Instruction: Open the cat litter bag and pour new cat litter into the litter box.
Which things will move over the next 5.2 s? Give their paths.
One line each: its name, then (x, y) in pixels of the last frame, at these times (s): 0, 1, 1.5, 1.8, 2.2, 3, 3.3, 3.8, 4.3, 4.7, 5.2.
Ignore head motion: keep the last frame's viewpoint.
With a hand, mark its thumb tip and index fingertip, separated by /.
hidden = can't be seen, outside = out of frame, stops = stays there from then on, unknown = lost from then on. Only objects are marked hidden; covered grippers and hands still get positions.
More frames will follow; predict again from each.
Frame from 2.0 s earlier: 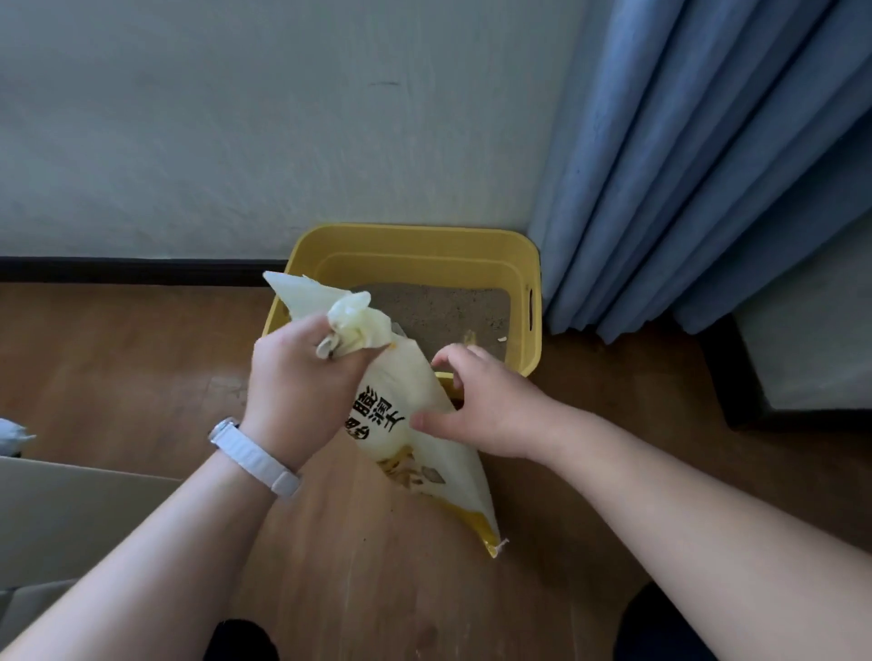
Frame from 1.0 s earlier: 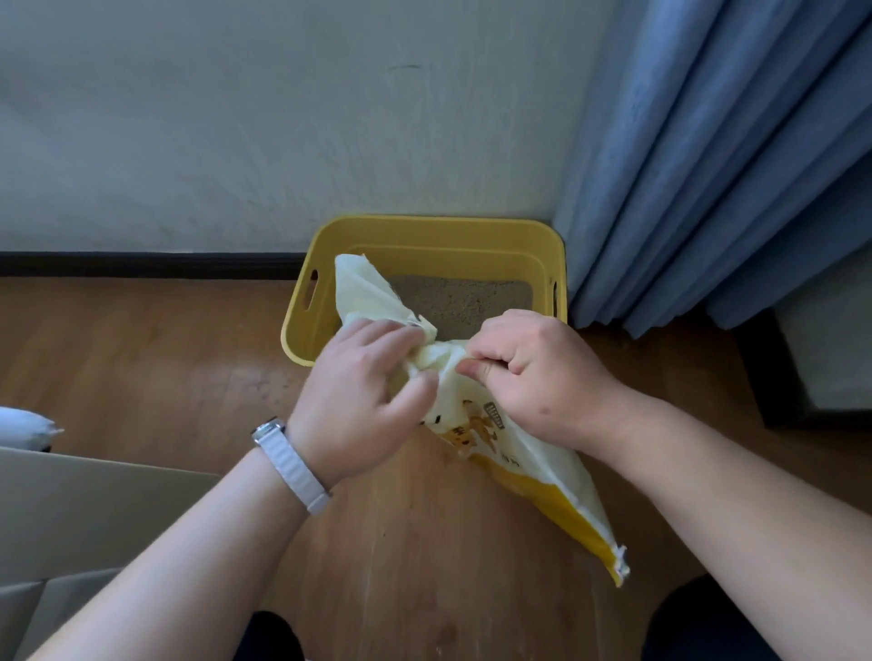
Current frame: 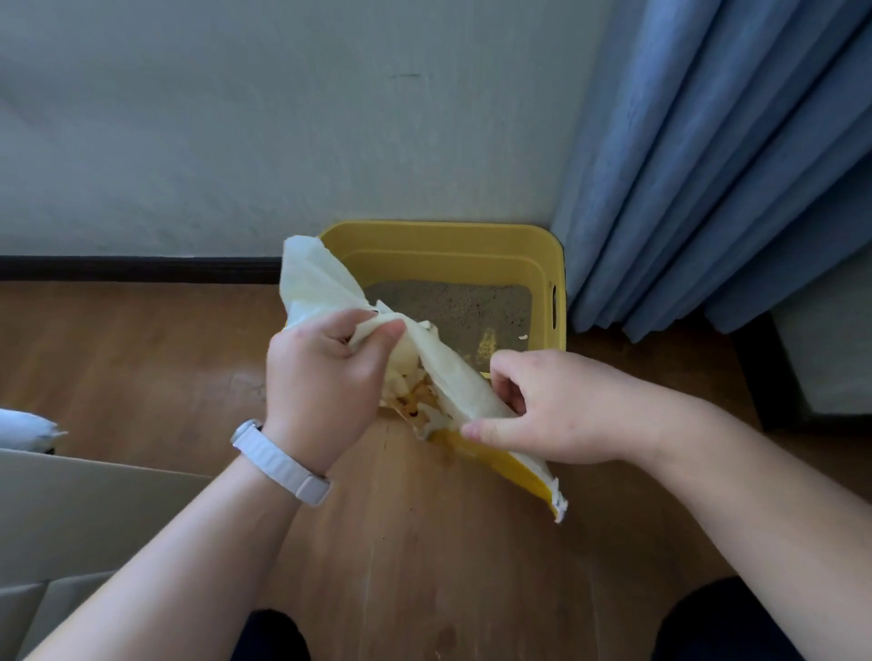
white and yellow cat litter bag: (422, 375) (450, 347) (439, 341) (411, 303) (391, 301) (487, 311) (511, 301) (565, 277) (591, 276) (610, 264) (621, 262)
left hand: (394, 316)/(392, 330) (516, 380)/(477, 332) (423, 321)/(395, 341) (378, 262)/(365, 281) (343, 254)/(332, 255) (409, 267)/(380, 286) (436, 255)/(400, 235) (490, 252)/(472, 220) (508, 250)/(491, 226) (520, 257)/(501, 234) (529, 263)/(507, 243)
right hand: (459, 429)/(508, 405) (484, 335)/(490, 369) (445, 358)/(455, 348) (481, 423)/(496, 317) (477, 393)/(483, 375) (593, 310)/(611, 330) (620, 297)/(635, 315) (696, 227)/(694, 232) (713, 213)/(709, 214) (727, 171)/(723, 179) (735, 148)/(734, 147)

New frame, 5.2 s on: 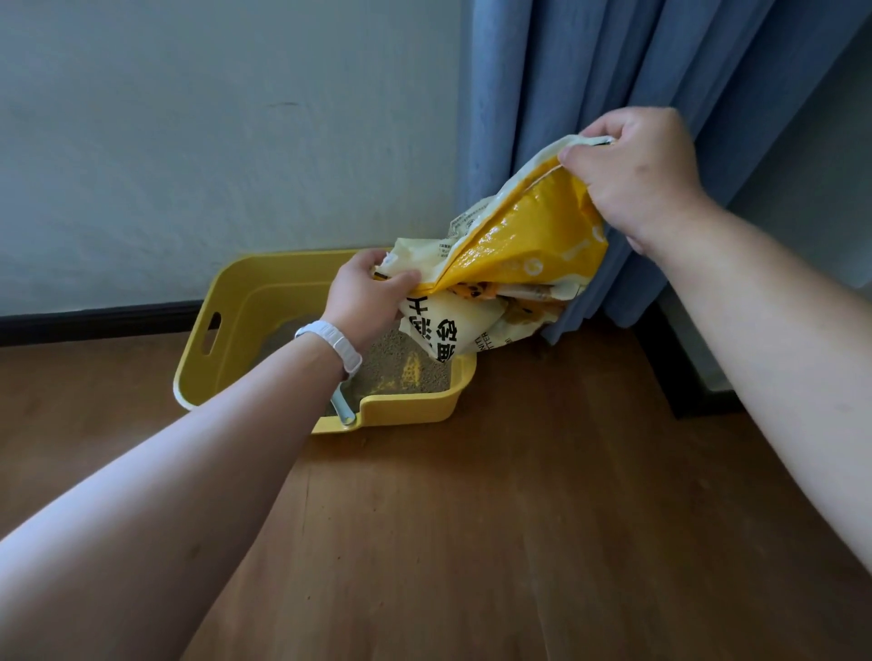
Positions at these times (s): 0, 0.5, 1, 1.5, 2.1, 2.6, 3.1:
white and yellow cat litter bag: (497, 259) (497, 251) (506, 234) (515, 236) (523, 225) (515, 221) (503, 223)
left hand: (415, 270)/(396, 255) (406, 267)/(393, 261) (406, 254)/(399, 255) (420, 258)/(400, 256) (418, 253)/(405, 266) (408, 250)/(406, 278) (417, 268)/(400, 281)
right hand: (566, 143)/(567, 143) (555, 127)/(556, 125) (579, 97)/(580, 95) (587, 92)/(592, 89) (596, 65)/(605, 55) (584, 67)/(591, 55) (570, 51)/(572, 38)

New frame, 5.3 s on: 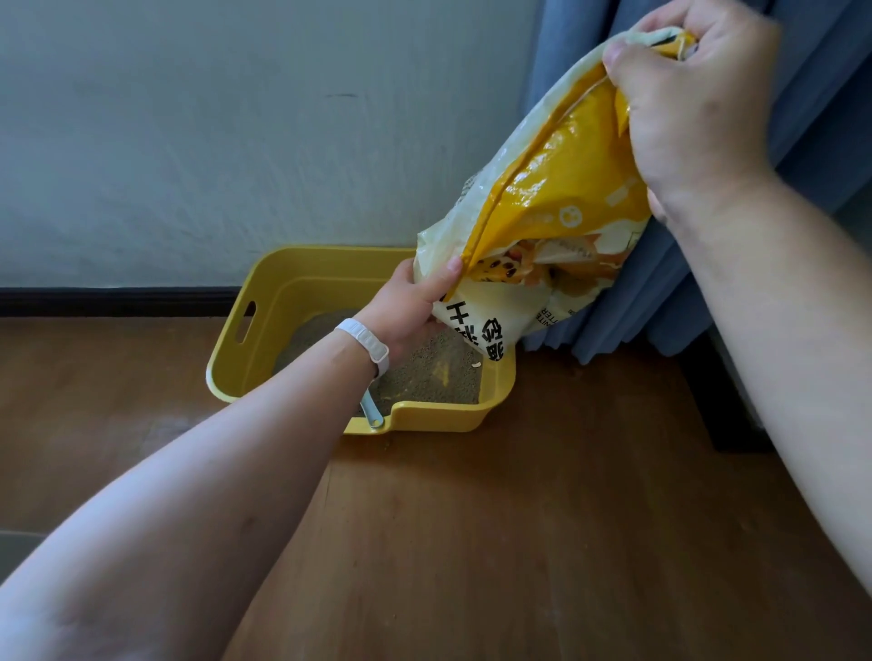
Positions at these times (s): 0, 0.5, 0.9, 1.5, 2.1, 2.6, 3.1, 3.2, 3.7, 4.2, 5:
white and yellow cat litter bag: (545, 211) (553, 211) (557, 206) (540, 202) (527, 216) (485, 231) (503, 233) (513, 237) (559, 279) (589, 301) (595, 370)
left hand: (463, 262)/(443, 262) (472, 256)/(455, 246) (476, 251)/(458, 239) (468, 252)/(454, 235) (455, 265)/(441, 252) (410, 280)/(398, 264) (417, 278)/(401, 261) (422, 275)/(408, 257) (452, 268)/(447, 252) (485, 243)/(484, 233) (553, 258)/(536, 246)
right hand: (634, 42)/(633, 43) (642, 34)/(644, 35) (642, 30)/(644, 39) (611, 39)/(619, 39) (587, 39)/(597, 39) (544, 49)/(552, 50) (585, 47)/(595, 48) (610, 60)/(621, 61) (696, 174)/(738, 161) (681, 284)/(687, 257) (582, 299)/(594, 300)

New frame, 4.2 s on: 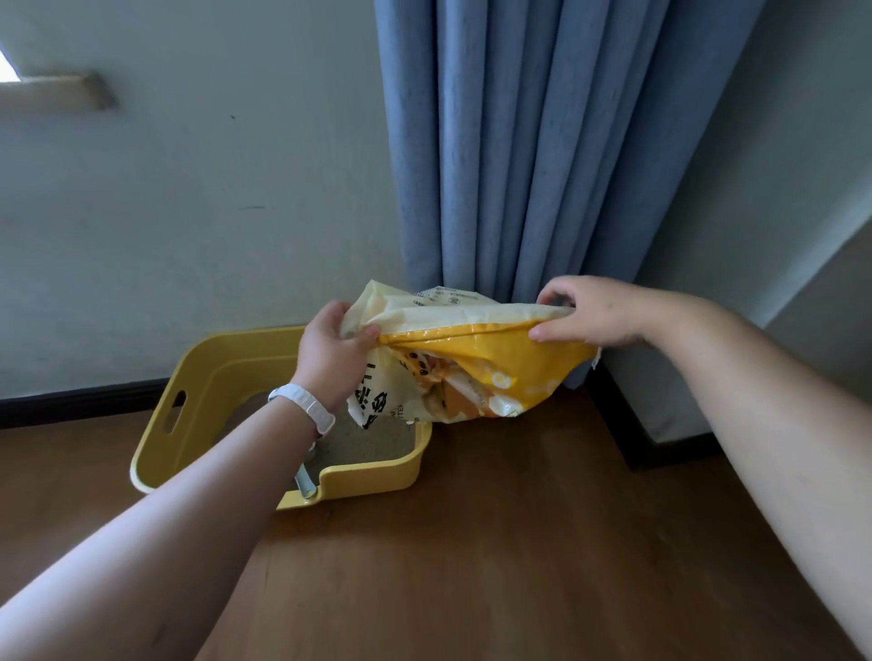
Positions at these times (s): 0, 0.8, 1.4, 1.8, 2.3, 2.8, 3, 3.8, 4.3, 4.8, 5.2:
white and yellow cat litter bag: (463, 354) (475, 411) (486, 432) (474, 442) (480, 449) (476, 452) (467, 439) (499, 392) (504, 385) (600, 407) (857, 463)
left hand: (373, 317)/(371, 310) (427, 324)/(415, 315) (432, 344)/(432, 340) (382, 333)/(392, 326) (358, 342)/(366, 331) (366, 349)/(367, 337) (356, 347)/(359, 337) (397, 332)/(340, 306) (404, 320)/(409, 312) (484, 314)/(494, 313) (701, 310)/(709, 323)
right hand: (525, 334)/(534, 310) (457, 353)/(468, 353) (431, 344)/(441, 322) (467, 377)/(476, 383) (472, 415)/(469, 382) (393, 363)/(411, 371) (404, 341)/(413, 352) (481, 284)/(489, 292) (551, 299)/(556, 306) (730, 315)/(764, 336) outside

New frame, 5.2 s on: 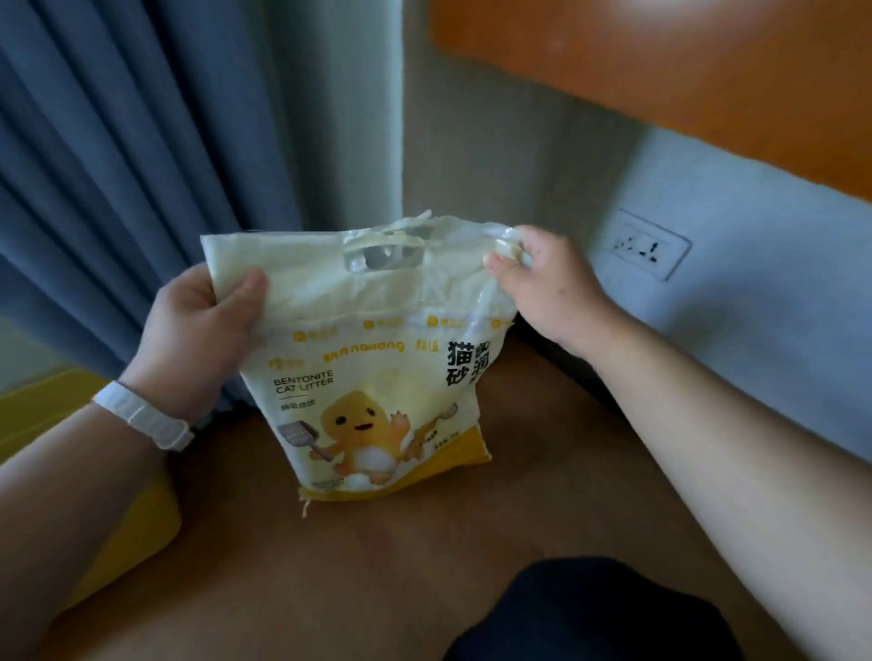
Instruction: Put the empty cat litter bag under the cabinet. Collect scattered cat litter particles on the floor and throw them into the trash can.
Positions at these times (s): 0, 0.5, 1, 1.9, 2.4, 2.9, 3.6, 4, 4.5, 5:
white and yellow cat litter bag: (375, 357) (700, 382) (777, 451) (770, 439) (764, 455) (764, 455) hidden hidden hidden hidden
left hand: (257, 268)/(274, 277) (630, 287)/(616, 316) (722, 348)/(706, 360) (661, 343)/(646, 330) (426, 385)/(423, 344) (158, 514)/(147, 462) outside outside outside outside
right hand: (485, 253)/(495, 265) outside/(855, 342) outside outside (520, 371)/(515, 340) (288, 442)/(277, 403) (78, 633)/(44, 599) outside outside/(124, 629) outside

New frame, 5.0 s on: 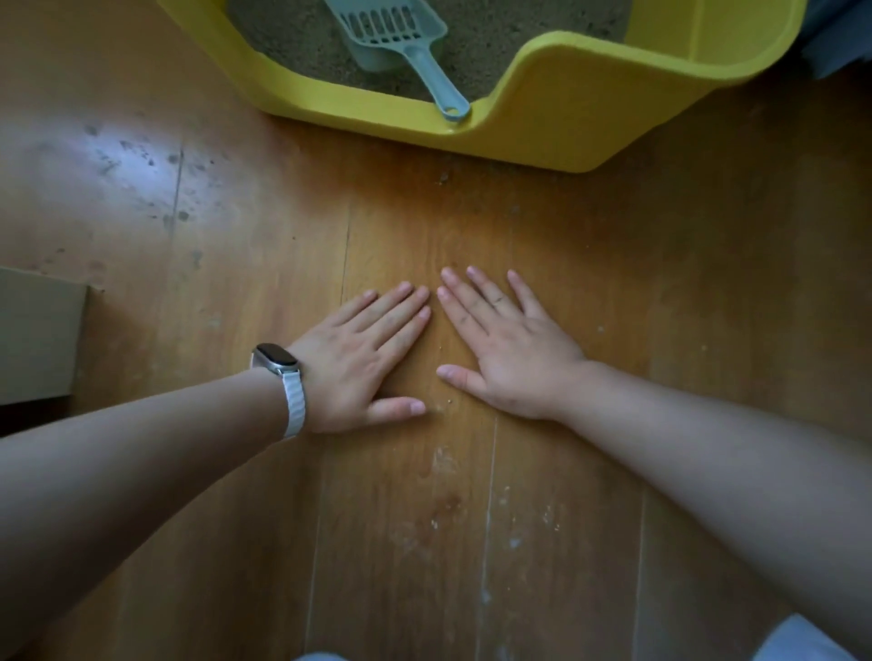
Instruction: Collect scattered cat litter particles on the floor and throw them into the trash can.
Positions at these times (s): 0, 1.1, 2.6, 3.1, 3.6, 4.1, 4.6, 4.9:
small cluster of cat litter granules: hidden (435, 311) (437, 348) (441, 346) (439, 350) (441, 350) (439, 356) (443, 342)
left hand: (425, 399)/(420, 301) (438, 425)/(416, 330) (430, 469)/(413, 376) (431, 423)/(420, 334) (426, 409)/(425, 309) (412, 425)/(434, 337) (411, 442)/(433, 354) (417, 431)/(430, 336)
right hand: (439, 363)/(444, 283) (445, 436)/(476, 357) (441, 418)/(466, 341) (432, 443)/(453, 369) (449, 418)/(472, 344) (453, 437)/(461, 363) (429, 434)/(439, 359) (458, 418)/(468, 347)

